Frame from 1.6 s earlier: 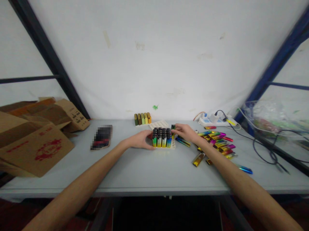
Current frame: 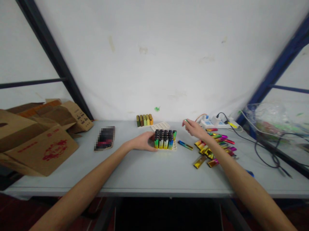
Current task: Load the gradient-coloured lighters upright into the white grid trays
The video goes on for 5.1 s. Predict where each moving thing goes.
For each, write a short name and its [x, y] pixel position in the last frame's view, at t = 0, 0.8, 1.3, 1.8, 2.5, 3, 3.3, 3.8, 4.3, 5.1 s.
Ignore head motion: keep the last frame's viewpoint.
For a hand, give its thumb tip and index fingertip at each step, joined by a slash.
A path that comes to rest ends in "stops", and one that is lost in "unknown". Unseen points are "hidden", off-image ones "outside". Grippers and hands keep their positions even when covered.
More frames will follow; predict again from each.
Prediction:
green-gold gradient lighter: [188, 123] [185, 123] [177, 133] [177, 136] [175, 136] [175, 136] [175, 136] [175, 136] [175, 136] hidden
blue-gold gradient lighter: [185, 145] [185, 145] [185, 145] [185, 145] [185, 145] [183, 125] [182, 123] [182, 128] [180, 128] [176, 136]
right hand: [184, 121]/[184, 127] [179, 122]/[182, 128] [177, 131]/[181, 136] [177, 138]/[181, 140] [182, 144]/[184, 140] [180, 127]/[179, 126] [176, 123]/[178, 128] [176, 127]/[182, 133] [175, 125]/[177, 128] [175, 139]/[175, 139]

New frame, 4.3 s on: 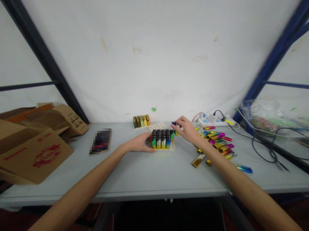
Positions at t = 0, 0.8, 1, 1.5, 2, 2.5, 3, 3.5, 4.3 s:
blue-gold gradient lighter: [177, 127] [174, 136] stops
silver-gold gradient lighter: hidden hidden hidden hidden [196, 129] [195, 131] [190, 130] [188, 129] hidden
right hand: [172, 125]/[175, 128] [173, 139]/[172, 139] [172, 140]/[172, 140] [175, 132]/[182, 136] [194, 131]/[194, 127] [192, 132]/[195, 131] [193, 132]/[190, 129] [189, 129]/[189, 129] unknown

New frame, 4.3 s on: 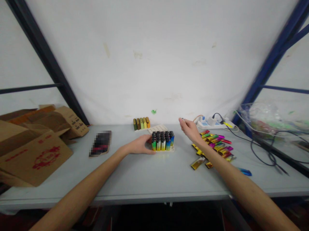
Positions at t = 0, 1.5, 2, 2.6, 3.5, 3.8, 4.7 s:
red-gold gradient lighter: hidden hidden hidden hidden [183, 127] [181, 123] [177, 126]

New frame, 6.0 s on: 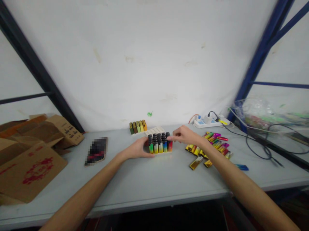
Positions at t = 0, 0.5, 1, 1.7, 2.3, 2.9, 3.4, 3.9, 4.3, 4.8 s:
white grid tray filled with lighters: [161, 146] [141, 147] [136, 146] [150, 135] [159, 128] stops
white grid tray, mostly empty: [154, 130] [154, 130] [156, 132] [160, 153] [161, 149] [164, 146] [168, 151] stops
red-gold gradient lighter: [170, 146] [150, 149] [145, 148] [160, 134] [167, 127] stops
green-gold gradient lighter: hidden hidden hidden hidden hidden [186, 128] [175, 126] [178, 128] [169, 134] [162, 142]
left hand: [154, 156]/[155, 140] [132, 158]/[138, 146] [128, 157]/[134, 146] [149, 145]/[144, 141] [151, 142]/[148, 136] [162, 152]/[160, 142] [161, 160]/[160, 146] stops
right hand: [168, 139]/[176, 143] [163, 145]/[161, 139] [159, 144]/[158, 135] [172, 159]/[168, 159] [176, 134]/[178, 132] [182, 129]/[184, 129] [170, 125]/[173, 130] [172, 127]/[177, 133] [165, 130]/[168, 135] [159, 137]/[164, 142]

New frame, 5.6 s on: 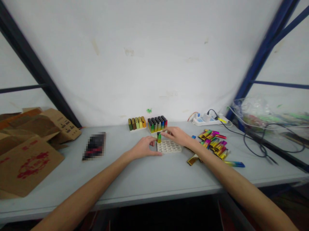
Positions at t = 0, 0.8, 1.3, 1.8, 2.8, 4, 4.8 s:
blue-gold gradient lighter: [194, 138] [189, 130] [176, 132] [171, 131] [172, 129] [159, 137] [158, 137]
right hand: [162, 134]/[163, 135] [187, 134]/[187, 132] [171, 127]/[171, 129] [167, 126]/[166, 131] [164, 129]/[168, 133] [158, 139]/[162, 140] [183, 140]/[187, 138]

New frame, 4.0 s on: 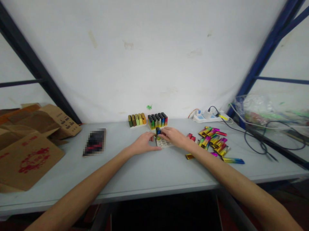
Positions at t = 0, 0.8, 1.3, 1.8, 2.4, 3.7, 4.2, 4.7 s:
red-gold gradient lighter: [189, 137] [187, 133] [185, 131] [175, 123] [173, 126] [161, 136] stops
right hand: [158, 136]/[162, 136] [183, 137]/[187, 135] [183, 130]/[185, 130] [173, 122]/[173, 122] [166, 124]/[174, 130] [160, 133]/[163, 136] [158, 137]/[163, 139] [178, 126]/[183, 127]

